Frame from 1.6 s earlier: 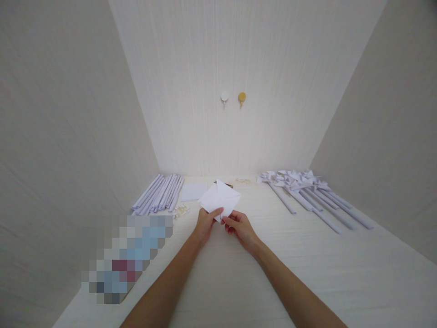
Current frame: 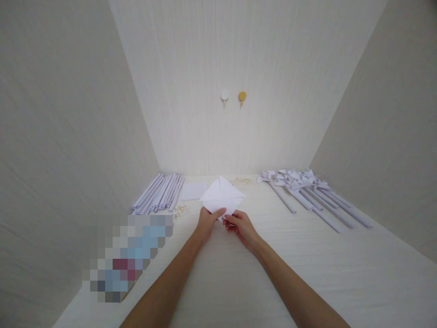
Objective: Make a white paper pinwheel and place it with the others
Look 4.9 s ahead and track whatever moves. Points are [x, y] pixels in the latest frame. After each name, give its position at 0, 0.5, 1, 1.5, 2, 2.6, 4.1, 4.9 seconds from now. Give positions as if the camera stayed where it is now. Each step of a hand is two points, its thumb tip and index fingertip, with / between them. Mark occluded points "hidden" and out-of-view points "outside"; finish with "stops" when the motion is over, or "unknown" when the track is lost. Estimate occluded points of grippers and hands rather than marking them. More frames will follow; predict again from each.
left hand: [227, 209]/[224, 208] [225, 207]/[222, 203] [224, 206]/[221, 200] [221, 204]/[217, 198] [226, 207]/[223, 203] [227, 208]/[224, 208] [223, 207]/[219, 208] [224, 207]/[221, 205]

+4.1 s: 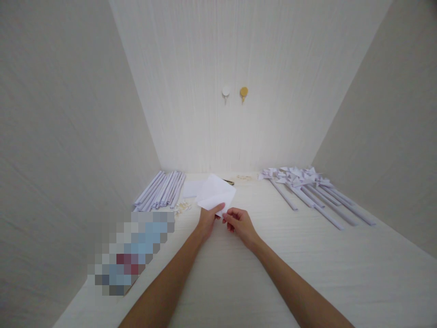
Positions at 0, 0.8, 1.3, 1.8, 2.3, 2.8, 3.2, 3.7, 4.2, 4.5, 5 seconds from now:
white paper square for a pinwheel: [216, 194] [216, 195] [219, 196] [218, 196] [220, 196] [224, 196] [226, 202] [214, 196] stops
left hand: [224, 204]/[220, 205] [225, 204]/[222, 202] [228, 206]/[223, 197] [227, 205]/[223, 197] [223, 202]/[219, 193] [220, 200]/[218, 200] [231, 210]/[225, 197] [221, 201]/[214, 192] [222, 201]/[215, 191] [222, 202]/[217, 193] [223, 202]/[218, 193]
right hand: [222, 214]/[224, 221] [225, 212]/[226, 219] [223, 215]/[231, 220] [222, 214]/[230, 222] [223, 214]/[232, 221] [235, 205]/[239, 212] [243, 199]/[246, 207] [231, 208]/[234, 213] [230, 208]/[233, 214] [228, 208]/[229, 214] [225, 212]/[226, 218]

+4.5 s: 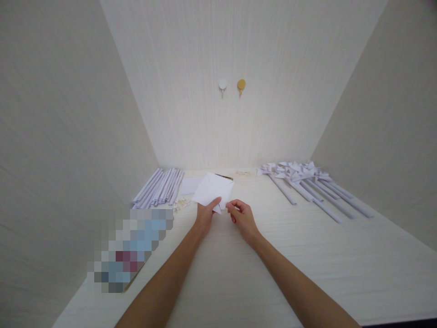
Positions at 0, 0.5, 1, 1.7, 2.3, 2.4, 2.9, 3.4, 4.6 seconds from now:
right hand: [226, 203]/[228, 209] [224, 207]/[225, 214] [222, 209]/[224, 213] [223, 207]/[225, 216] [224, 207]/[225, 215] [224, 207]/[225, 216] [223, 208]/[225, 215] [220, 214]/[224, 215] [222, 211]/[227, 219]

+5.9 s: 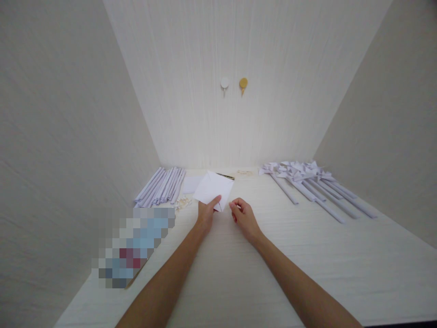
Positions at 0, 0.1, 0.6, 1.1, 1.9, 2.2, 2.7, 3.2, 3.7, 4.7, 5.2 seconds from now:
white paper square for a pinwheel: [214, 190] [214, 190] [214, 190] [214, 191] [219, 194] [224, 195] [228, 197] [229, 200] [227, 206] stops
left hand: [221, 196]/[213, 187] [221, 196]/[213, 187] [220, 196]/[213, 187] [221, 196]/[212, 186] [218, 194]/[215, 188] [222, 195]/[219, 190] [227, 198]/[225, 193] [222, 200]/[226, 199] [227, 206]/[227, 203] stops
right hand: [229, 203]/[233, 209] [230, 202]/[233, 209] [232, 207]/[232, 210] [231, 205]/[232, 209] [225, 209]/[224, 209] [229, 203]/[231, 205] [233, 200]/[235, 203] stops

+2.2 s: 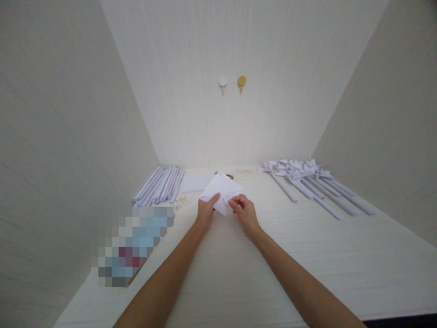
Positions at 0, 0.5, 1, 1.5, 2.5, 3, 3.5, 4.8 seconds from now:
white paper square for a pinwheel: [223, 193] [227, 195] [228, 198] [226, 204] stops
left hand: [221, 194]/[218, 189] [226, 196]/[224, 191] [221, 199]/[225, 197] [226, 204]/[226, 202] [228, 206]/[225, 200] stops

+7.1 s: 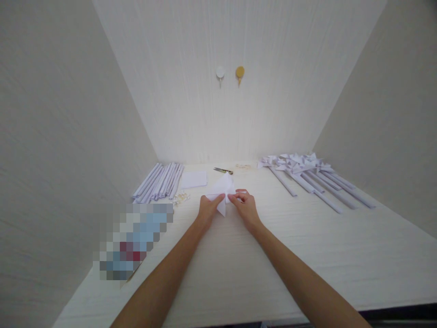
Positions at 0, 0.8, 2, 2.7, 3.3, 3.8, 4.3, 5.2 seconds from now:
white paper square for a pinwheel: [225, 194] [226, 195] [228, 194] [228, 203] [223, 198] [220, 195] [223, 194] [225, 196]
left hand: [226, 194]/[223, 193] [227, 195]/[225, 193] [229, 195]/[225, 193] [228, 203]/[227, 199] [223, 196]/[222, 193] [221, 193]/[220, 188] [225, 195]/[224, 192] [225, 195]/[223, 193]
right hand: [229, 195]/[229, 200] [229, 195]/[230, 201] [231, 195]/[246, 190] [230, 203]/[238, 186] [230, 201]/[238, 185] [224, 203]/[224, 203] [228, 195]/[226, 199] [230, 196]/[232, 202]

